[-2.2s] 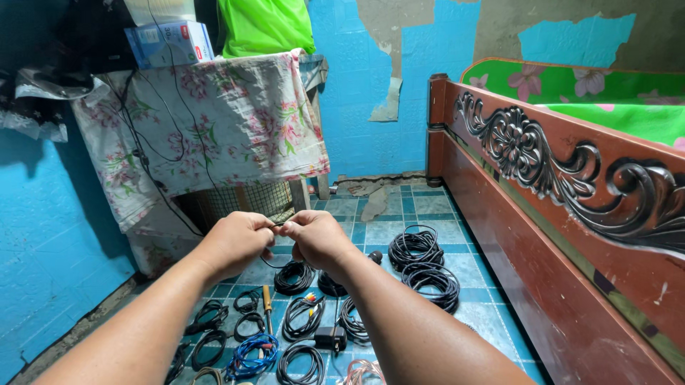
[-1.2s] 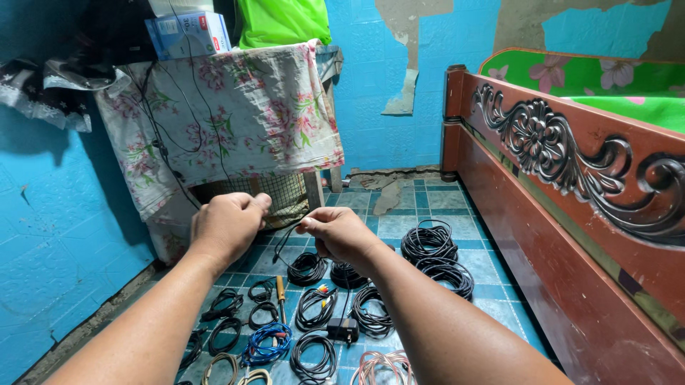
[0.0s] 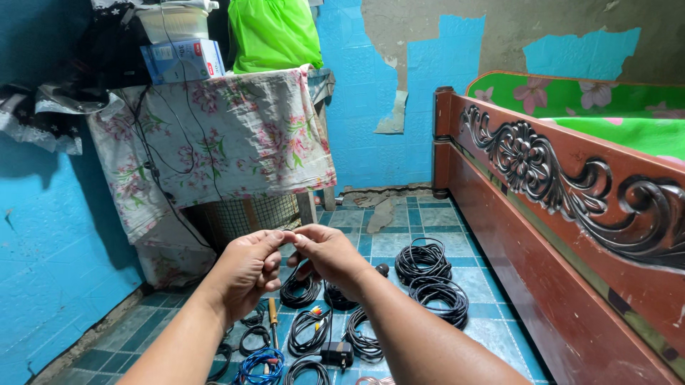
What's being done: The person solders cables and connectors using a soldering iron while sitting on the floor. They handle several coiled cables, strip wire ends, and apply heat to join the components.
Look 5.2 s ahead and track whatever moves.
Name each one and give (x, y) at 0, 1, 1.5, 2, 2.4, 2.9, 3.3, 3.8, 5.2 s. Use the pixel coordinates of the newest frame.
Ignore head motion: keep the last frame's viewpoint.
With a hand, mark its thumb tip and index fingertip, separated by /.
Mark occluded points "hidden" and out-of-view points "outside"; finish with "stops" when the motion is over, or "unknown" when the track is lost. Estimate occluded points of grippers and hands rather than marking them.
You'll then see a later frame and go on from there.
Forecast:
black power adapter with thin cable: (289, 240) (275, 234) (271, 234) (256, 254) (269, 265) (276, 267) (280, 257) (288, 255) (282, 263)
left hand: (280, 231)/(290, 241) (260, 223)/(272, 246) (214, 188)/(227, 185) (258, 225)/(267, 234) (268, 243)/(266, 261) (261, 237)/(273, 253) (266, 235)/(283, 241) (286, 260)/(297, 263) (276, 253)/(278, 249)
right hand: (294, 236)/(286, 240) (284, 231)/(284, 250) (288, 242)/(286, 256) (266, 264)/(255, 259) (269, 247)/(270, 225) (274, 231)/(276, 242) (283, 220)/(280, 230) (291, 227)/(290, 239) (295, 246)/(293, 252)

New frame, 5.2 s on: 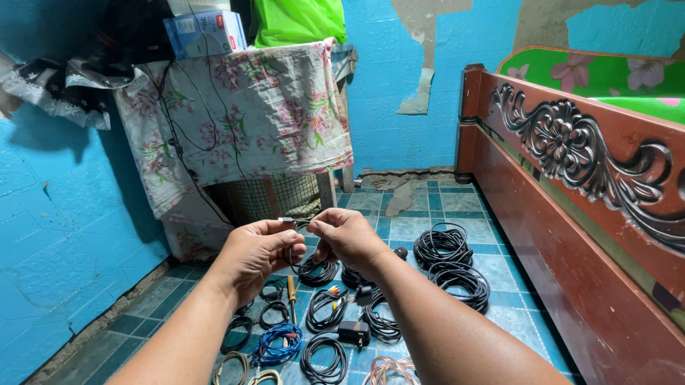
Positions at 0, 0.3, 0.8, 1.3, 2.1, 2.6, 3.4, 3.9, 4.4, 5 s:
black power adapter with thin cable: (300, 242) (296, 239) (298, 244) (299, 247) (289, 254) (287, 258) (296, 247) (287, 240) (284, 244) (289, 238)
left hand: (293, 231)/(295, 227) (289, 232)/(293, 217) (294, 230)/(294, 231) (280, 247)/(281, 236) (276, 248)/(289, 246) (282, 250)/(279, 248) (276, 222)/(291, 221) (269, 228)/(275, 232) (270, 220)/(279, 236) (291, 235)/(300, 238)
right hand: (312, 225)/(311, 231) (308, 222)/(300, 227) (307, 228)/(300, 231) (306, 235)/(288, 237) (294, 234)/(296, 239) (290, 238)/(299, 246) (303, 231)/(303, 238) (296, 222)/(294, 230) (297, 230)/(293, 229) (294, 228)/(290, 231)

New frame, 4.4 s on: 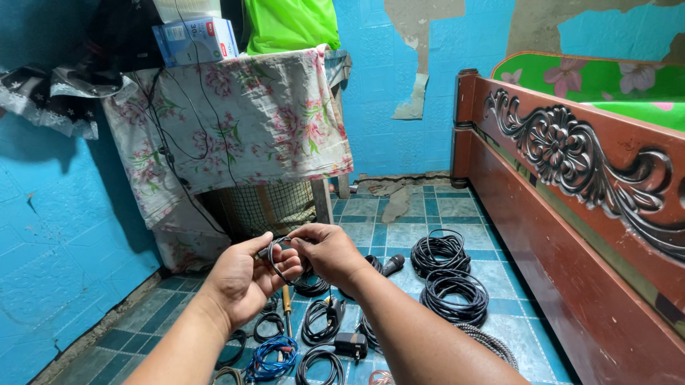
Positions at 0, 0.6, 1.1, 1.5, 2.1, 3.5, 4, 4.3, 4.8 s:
black power adapter with thin cable: (280, 257) (285, 251) (290, 253) (290, 257) (270, 250) (266, 242) (271, 232) (272, 254) (292, 249)
left hand: (265, 232)/(274, 249) (286, 249)/(297, 252) (279, 236)/(294, 244) (277, 241)/(287, 255) (234, 217)/(239, 226) (247, 202)/(251, 184) (271, 228)/(273, 244) (269, 234)/(275, 248) (293, 251)/(295, 251)
right hand: (293, 242)/(289, 241) (290, 240)/(286, 244) (296, 229)/(293, 235) (300, 244)/(294, 236) (290, 249)/(288, 252) (260, 256)/(258, 244) (273, 236)/(271, 223) (278, 230)/(279, 228) (285, 224)/(288, 229)

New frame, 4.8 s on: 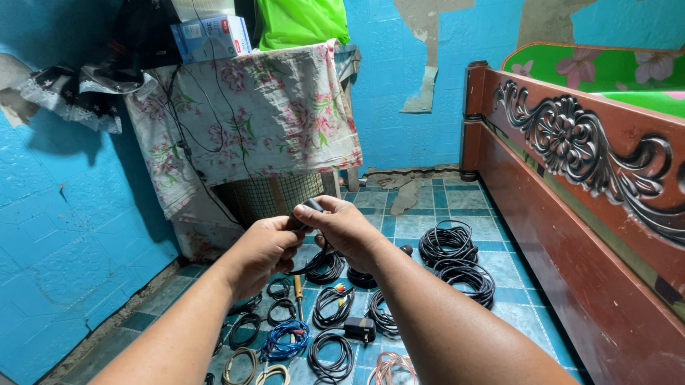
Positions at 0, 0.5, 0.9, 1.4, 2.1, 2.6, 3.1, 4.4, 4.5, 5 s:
black power adapter with thin cable: (304, 233) (298, 227) (287, 223) (286, 231) (291, 245) (288, 243) (294, 247) (306, 240) (306, 240) (306, 235)
left hand: (305, 235)/(307, 235) (285, 211)/(295, 221) (271, 206)/(284, 212) (276, 226)/(283, 234) (287, 232)/(295, 245) (276, 224)/(286, 239) (282, 227)/(292, 248) (293, 237)/(302, 236) (292, 235)/(295, 236) (288, 250)/(291, 219)
right hand: (298, 209)/(300, 215) (312, 224)/(304, 209) (304, 215)/(301, 217) (297, 214)/(294, 212) (302, 225)/(299, 226) (300, 237)/(295, 222) (307, 243)/(290, 224) (304, 211)/(310, 215) (304, 211)/(311, 216) (315, 204)/(310, 212)

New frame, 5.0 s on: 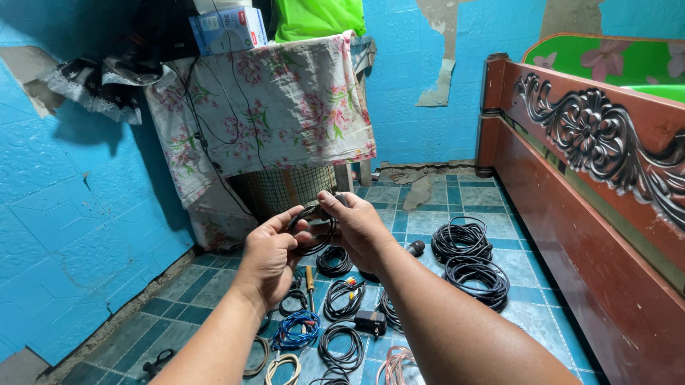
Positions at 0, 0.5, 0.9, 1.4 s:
left hand: (298, 239)/(302, 209) (300, 218)/(306, 207) (301, 240)/(297, 234) (294, 223)/(308, 221)

